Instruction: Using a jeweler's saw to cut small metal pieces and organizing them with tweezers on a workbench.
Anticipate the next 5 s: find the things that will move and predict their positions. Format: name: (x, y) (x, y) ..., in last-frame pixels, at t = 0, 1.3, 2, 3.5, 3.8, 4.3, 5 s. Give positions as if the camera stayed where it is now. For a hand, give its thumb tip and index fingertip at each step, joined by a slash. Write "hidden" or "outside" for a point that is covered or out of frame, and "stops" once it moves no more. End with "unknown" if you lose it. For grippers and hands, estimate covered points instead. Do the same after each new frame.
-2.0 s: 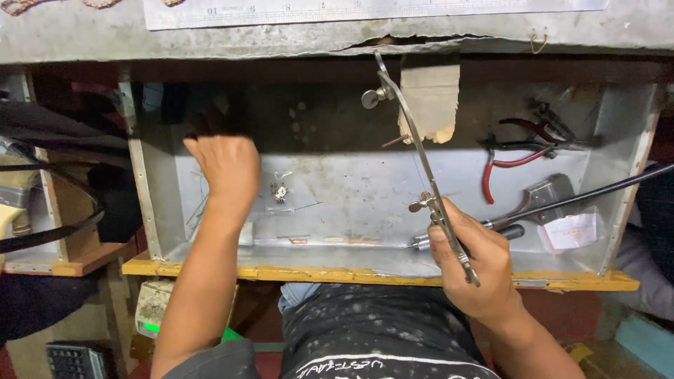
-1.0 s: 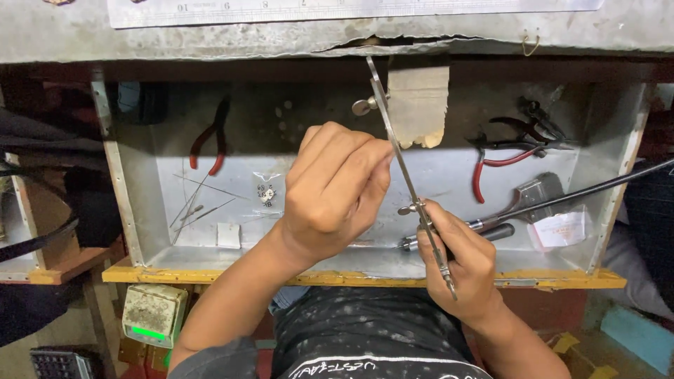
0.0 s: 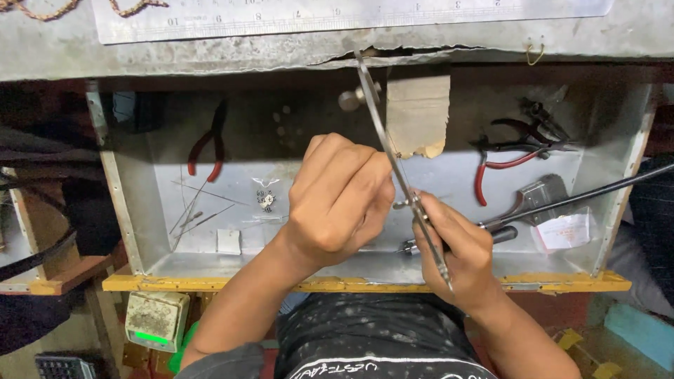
jeweler's saw: (398, 173) (390, 178) (386, 158) (398, 176) (392, 178) (377, 157) (378, 183)
left hand: (382, 166)/(386, 170) (402, 169)/(383, 187) (386, 170)/(382, 182) (382, 176)/(378, 185) (385, 179)/(383, 175) (387, 171)/(382, 179) (376, 164)/(399, 171)

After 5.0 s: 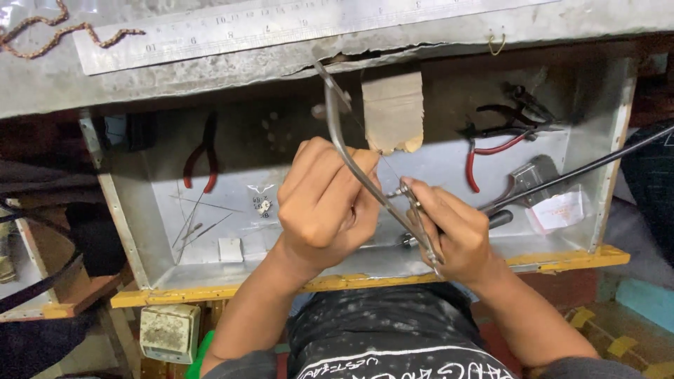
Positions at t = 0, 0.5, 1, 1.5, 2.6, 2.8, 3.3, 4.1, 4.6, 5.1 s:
jeweler's saw: (363, 179) (357, 151) (380, 170) (392, 175) (358, 146) (357, 147) (364, 153) (405, 183) (398, 186) (368, 143)
left hand: (353, 162)/(376, 167) (369, 164)/(370, 171) (366, 163)/(359, 183) (351, 161)/(358, 175) (362, 172)/(363, 179) (366, 168)/(367, 173) (376, 162)/(378, 160) (354, 164)/(359, 170) (356, 167)/(349, 191) (364, 157)/(343, 200)
right hand: (418, 210)/(407, 181) (415, 201)/(403, 170) (419, 211)/(412, 185) (418, 212)/(411, 189) (407, 200)/(399, 168) (410, 199)/(402, 166) (413, 203)/(406, 172) (425, 231)/(423, 205) (422, 228)/(419, 204) (406, 195)/(400, 169)

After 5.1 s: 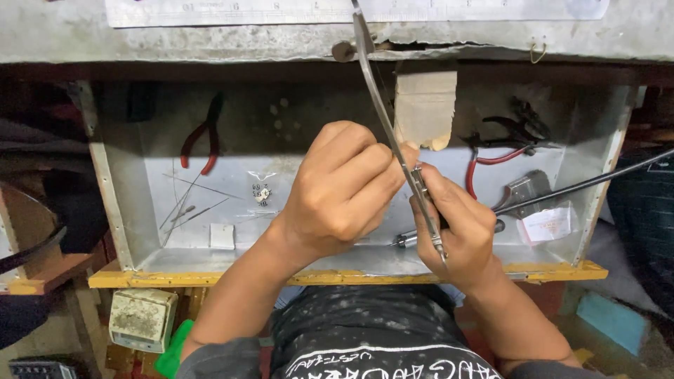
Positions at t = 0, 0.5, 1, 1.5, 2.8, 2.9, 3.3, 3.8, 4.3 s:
jeweler's saw: (392, 139) (409, 173) (418, 190) (412, 191) (386, 150) (379, 137) (379, 137) (396, 158) (430, 194)
left hand: (409, 149)/(378, 191) (412, 139)/(382, 187) (400, 153)/(394, 161) (403, 159)/(383, 183) (411, 154)/(392, 177) (411, 157)/(386, 182) (409, 159)/(387, 174) (412, 144)/(385, 187) (406, 149)/(388, 177)
right hand: (423, 195)/(422, 168) (429, 219)/(426, 194) (432, 236)/(431, 211) (440, 238)/(436, 212) (433, 209)/(425, 179) (431, 202)/(423, 171) (428, 198)/(425, 168) (426, 208)/(423, 184) (435, 241)/(433, 213)

